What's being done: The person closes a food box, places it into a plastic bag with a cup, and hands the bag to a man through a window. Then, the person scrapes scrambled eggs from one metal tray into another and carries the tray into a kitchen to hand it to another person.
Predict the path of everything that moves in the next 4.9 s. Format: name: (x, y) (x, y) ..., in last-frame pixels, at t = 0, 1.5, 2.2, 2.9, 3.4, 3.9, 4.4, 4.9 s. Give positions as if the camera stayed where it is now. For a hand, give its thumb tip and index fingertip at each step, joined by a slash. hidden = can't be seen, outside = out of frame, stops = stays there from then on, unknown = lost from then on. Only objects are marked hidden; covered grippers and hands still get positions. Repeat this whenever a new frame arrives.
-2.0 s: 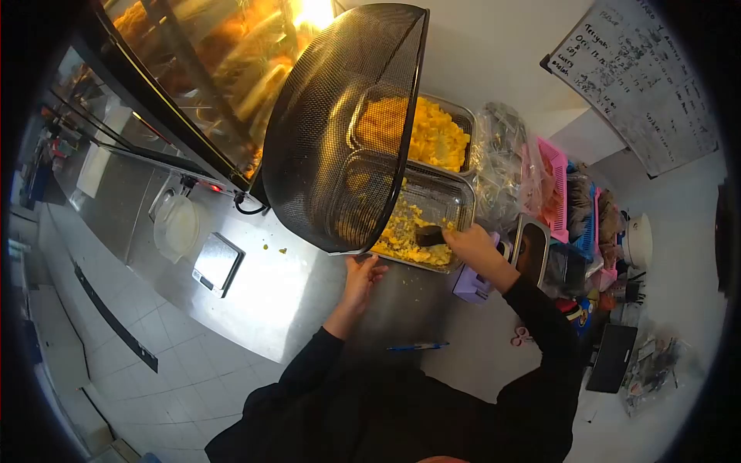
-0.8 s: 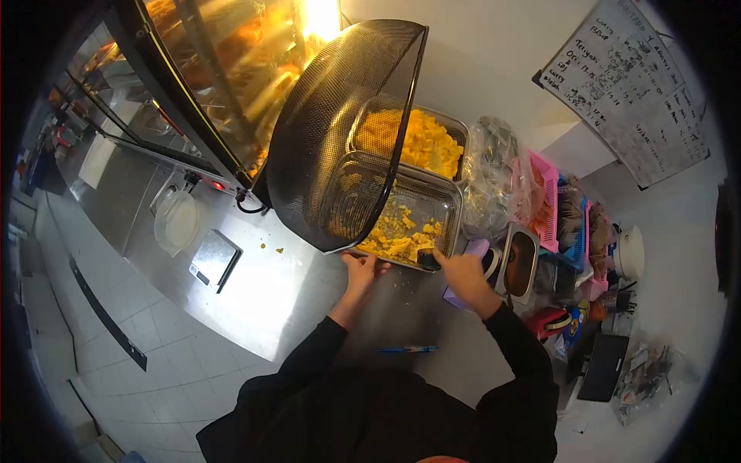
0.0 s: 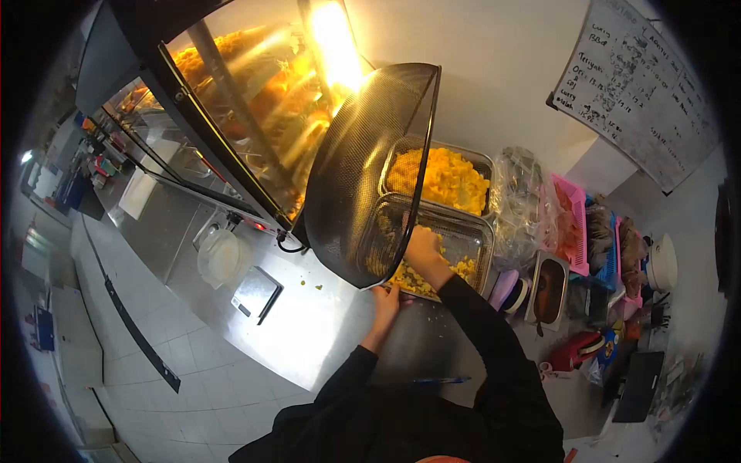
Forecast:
black serving spoon: hidden (454, 253) (456, 285) (463, 260) (455, 288) (462, 288) (466, 286) (478, 250)
left hand: (397, 282)/(389, 277) (404, 281)/(372, 269) (406, 281)/(375, 272) (431, 293)/(420, 298) (437, 294)/(431, 296) (439, 294)/(432, 298) (434, 289)/(424, 286) (433, 289)/(427, 290)
right hand: (410, 247)/(405, 219) (478, 272)/(458, 244) (478, 300)/(460, 282) (480, 276)/(467, 253) (472, 305)/(458, 284) (471, 307)/(467, 283) (472, 286)/(464, 283) (483, 263)/(481, 247)

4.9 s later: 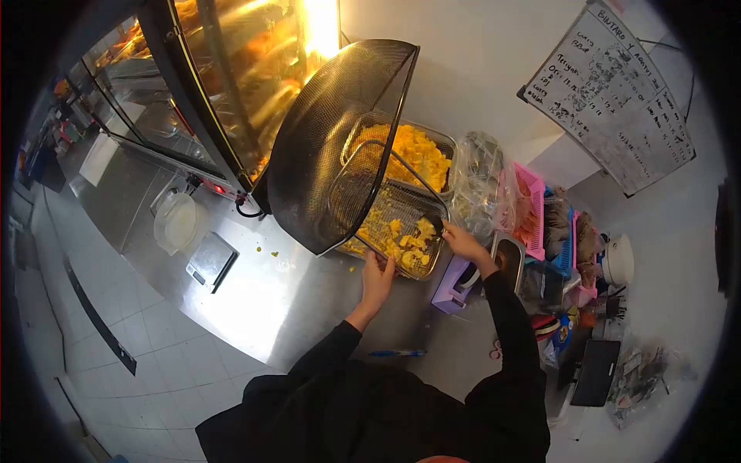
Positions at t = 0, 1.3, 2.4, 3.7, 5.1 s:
black serving spoon: (437, 225) (414, 226) (405, 253) (439, 231) (436, 198)
wire mesh basket: (387, 225) (387, 225) (392, 223) (384, 224) (358, 319)
rectangular steel tray: (387, 229) (387, 229) (387, 229) (383, 226) (358, 319)
left hand: (392, 256)/(385, 258) (391, 258)/(383, 257) (392, 248)/(380, 238) (367, 255)/(348, 255) (319, 300)/(323, 294)
right hand: (441, 237)/(440, 221) (421, 241)/(423, 217) (417, 266)/(409, 245) (452, 235)/(448, 244) (406, 314)/(407, 302)

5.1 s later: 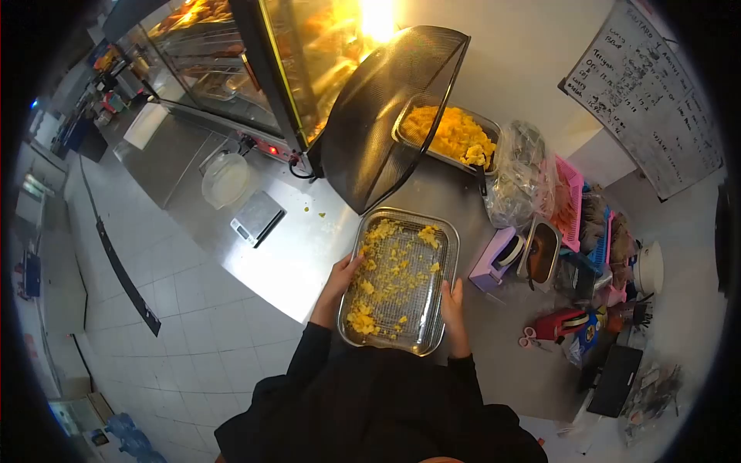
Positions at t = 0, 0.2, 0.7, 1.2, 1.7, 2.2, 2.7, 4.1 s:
wire mesh basket: (397, 280) (376, 304) (228, 315) (160, 281) (118, 271) (91, 226) (77, 205) (70, 180)
rectangular steel tray: (397, 282) (376, 306) (229, 315) (162, 282) (119, 271) (92, 227) (77, 205) (70, 180)
left hand: (362, 256)/(366, 253) (335, 288)/(341, 285) (187, 319)/(199, 315) (139, 288)/(149, 289) (108, 289)/(114, 289) (82, 238)/(86, 240) (71, 213)/(74, 217) (64, 185)/(65, 190)
right hand: (444, 281)/(446, 271) (429, 300)/(428, 286) (250, 289)/(256, 272) (172, 256)/(174, 242) (119, 250)/(123, 249) (93, 210)/(97, 208) (79, 193)/(83, 192) (73, 171)/(75, 171)

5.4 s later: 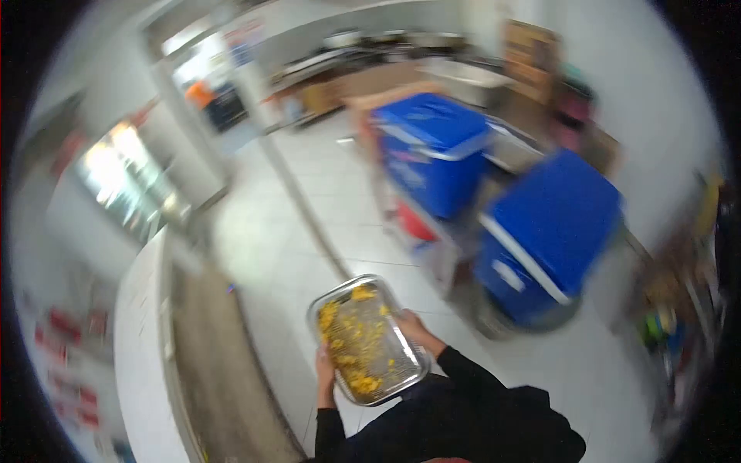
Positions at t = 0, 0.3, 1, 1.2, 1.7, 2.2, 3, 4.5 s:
wire mesh basket: (366, 339) (339, 370) (257, 174) (233, 167) (228, 131) (222, 113) (219, 101) (195, 101)
rectangular steel tray: (366, 340) (340, 371) (257, 174) (233, 168) (228, 131) (222, 113) (219, 101) (195, 101)
left hand: (321, 342)/(323, 340) (274, 362)/(276, 368) (235, 179)/(238, 189) (214, 175)/(219, 184) (216, 133)/(217, 140) (213, 115)/(213, 120) (211, 102)/(212, 106) (190, 103)/(191, 106)
right hand: (387, 315)/(396, 310) (318, 317)/(332, 300) (264, 159)/(273, 161) (241, 151)/(247, 155) (239, 117)/(241, 123) (232, 103)/(232, 108) (227, 94)/(228, 98) (199, 97)/(199, 99)

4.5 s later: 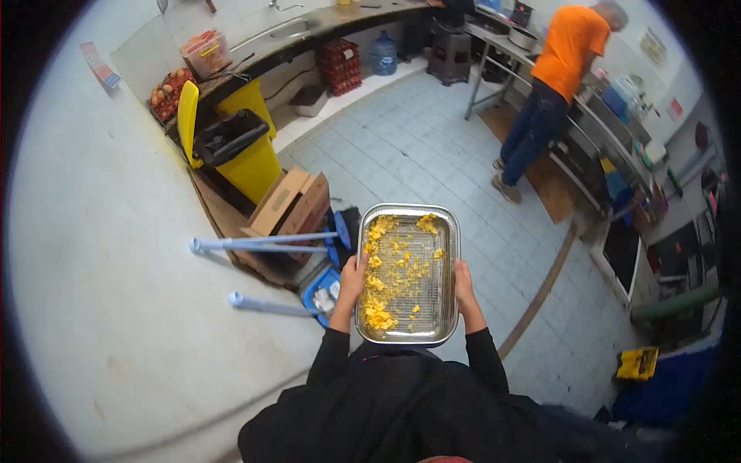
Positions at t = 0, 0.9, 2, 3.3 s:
wire mesh basket: (406, 274) (384, 141) (347, 103) (406, 18)
rectangular steel tray: (406, 275) (383, 142) (347, 104) (404, 24)
left hand: (363, 260)/(361, 268) (346, 130)/(349, 141) (313, 98)/(320, 106) (386, 13)/(388, 14)
right hand: (457, 266)/(447, 268) (410, 123)/(407, 130) (366, 88)/(365, 97) (422, 17)/(430, 17)

